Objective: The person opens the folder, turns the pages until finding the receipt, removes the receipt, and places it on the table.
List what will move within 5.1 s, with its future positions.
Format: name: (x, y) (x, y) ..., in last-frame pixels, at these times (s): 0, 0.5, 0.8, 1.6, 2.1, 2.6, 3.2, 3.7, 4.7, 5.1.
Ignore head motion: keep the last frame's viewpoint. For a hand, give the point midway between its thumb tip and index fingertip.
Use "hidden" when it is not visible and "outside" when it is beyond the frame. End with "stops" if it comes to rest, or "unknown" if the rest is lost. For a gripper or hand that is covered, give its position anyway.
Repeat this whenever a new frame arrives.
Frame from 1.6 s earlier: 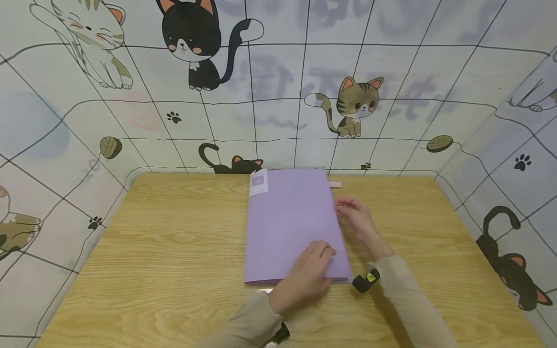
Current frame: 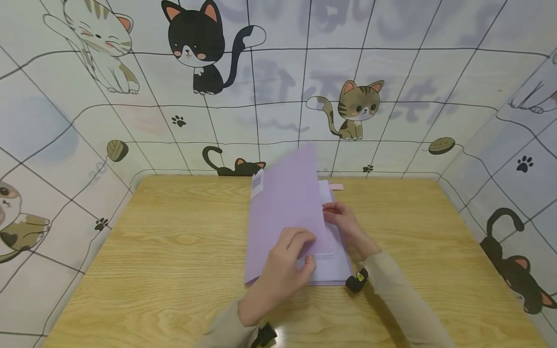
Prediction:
purple folder: (290, 222) (281, 223) (274, 225) (259, 227) (252, 227) stops
left hand: (313, 248) (276, 240) (254, 236) (203, 236) (160, 245) (144, 257) (153, 267) (156, 268) (164, 265) (179, 260)

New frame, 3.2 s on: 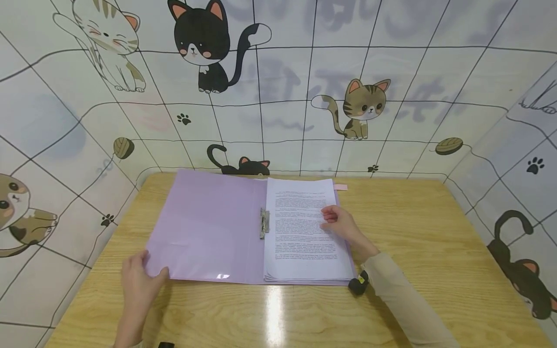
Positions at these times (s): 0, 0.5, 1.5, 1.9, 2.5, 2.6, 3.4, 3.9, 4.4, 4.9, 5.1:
left hand: (157, 263) (160, 264) (168, 262) (183, 257) (207, 248) (211, 246) (220, 240) stops
right hand: (326, 219) (326, 218) (326, 218) (326, 218) (326, 218) (326, 218) (325, 217) (333, 200) (335, 178) stops

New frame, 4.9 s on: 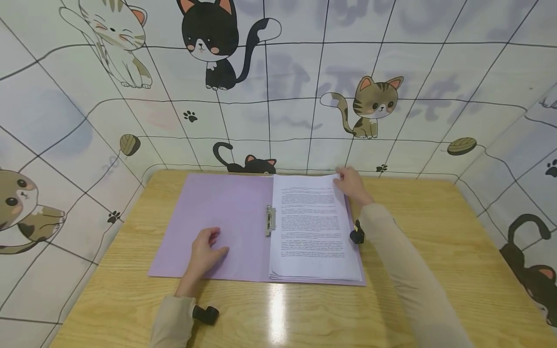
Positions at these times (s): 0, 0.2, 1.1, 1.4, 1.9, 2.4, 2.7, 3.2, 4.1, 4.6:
printed white page: (311, 225) (311, 225) (312, 220) (312, 220) (310, 217) (306, 214) (301, 212) (296, 210) (290, 208) (288, 208)
left hand: (225, 240) (226, 240) (226, 240) (226, 240) (226, 240) (227, 237) (229, 234) (254, 238) (291, 251) (290, 245)
right hand: (339, 174) (339, 176) (337, 191) (338, 195) (335, 192) (326, 186) (318, 183) (309, 180) (297, 178) (293, 177)

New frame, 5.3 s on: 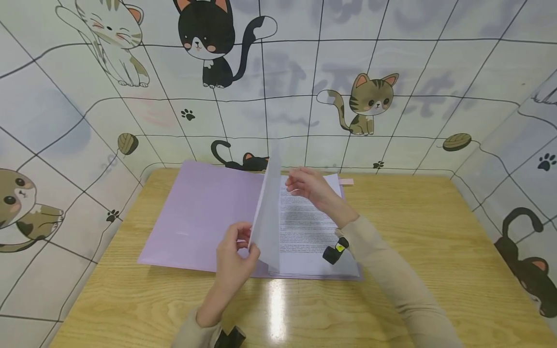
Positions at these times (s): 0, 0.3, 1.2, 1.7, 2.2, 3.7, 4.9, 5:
printed white page: (268, 211) (256, 210) (243, 216) (242, 217) stops
printed white page: (310, 224) (310, 224) (310, 224) (310, 224) (310, 224) (310, 224) (300, 216) (301, 216)
left hand: (254, 237) (237, 239) (211, 245) (209, 246) (210, 250) (222, 250) stops
right hand: (293, 175) (301, 179) (318, 192) (320, 197) (321, 199) (327, 184) (337, 172) (337, 172)

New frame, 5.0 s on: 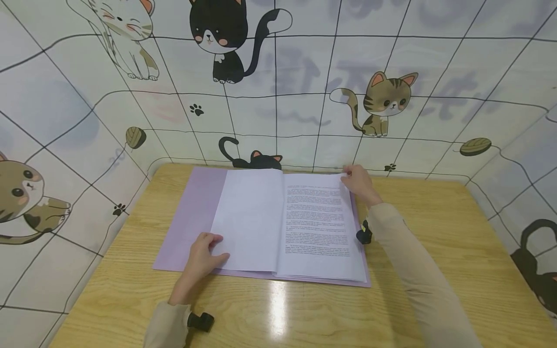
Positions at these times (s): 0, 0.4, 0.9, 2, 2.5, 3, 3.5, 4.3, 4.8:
printed white page: (318, 224) (317, 223) (319, 221) (318, 217) (314, 213) (308, 210) (304, 207) (298, 207) (290, 207)
left hand: (228, 249) (227, 249) (228, 249) (228, 249) (233, 243) (260, 243) (291, 253) (304, 249) (287, 242)
right hand: (347, 174) (347, 177) (343, 183) (342, 200) (336, 192) (322, 188) (313, 185) (301, 184) (296, 188)

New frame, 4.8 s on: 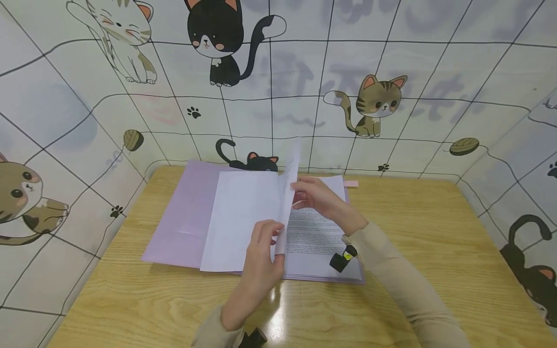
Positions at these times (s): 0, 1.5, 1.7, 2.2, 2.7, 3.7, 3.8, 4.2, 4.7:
printed white page: (286, 206) (249, 218) stops
printed white page: (314, 227) (314, 227) (314, 227) (314, 227) (314, 227) (307, 218) (306, 218) (306, 214) (307, 213)
left hand: (283, 240) (218, 245) (217, 249) (218, 250) (219, 250) (225, 248) stops
right hand: (292, 187) (322, 188) (329, 186) (338, 179) (347, 169) (341, 168) (340, 168) (338, 175) (335, 184)

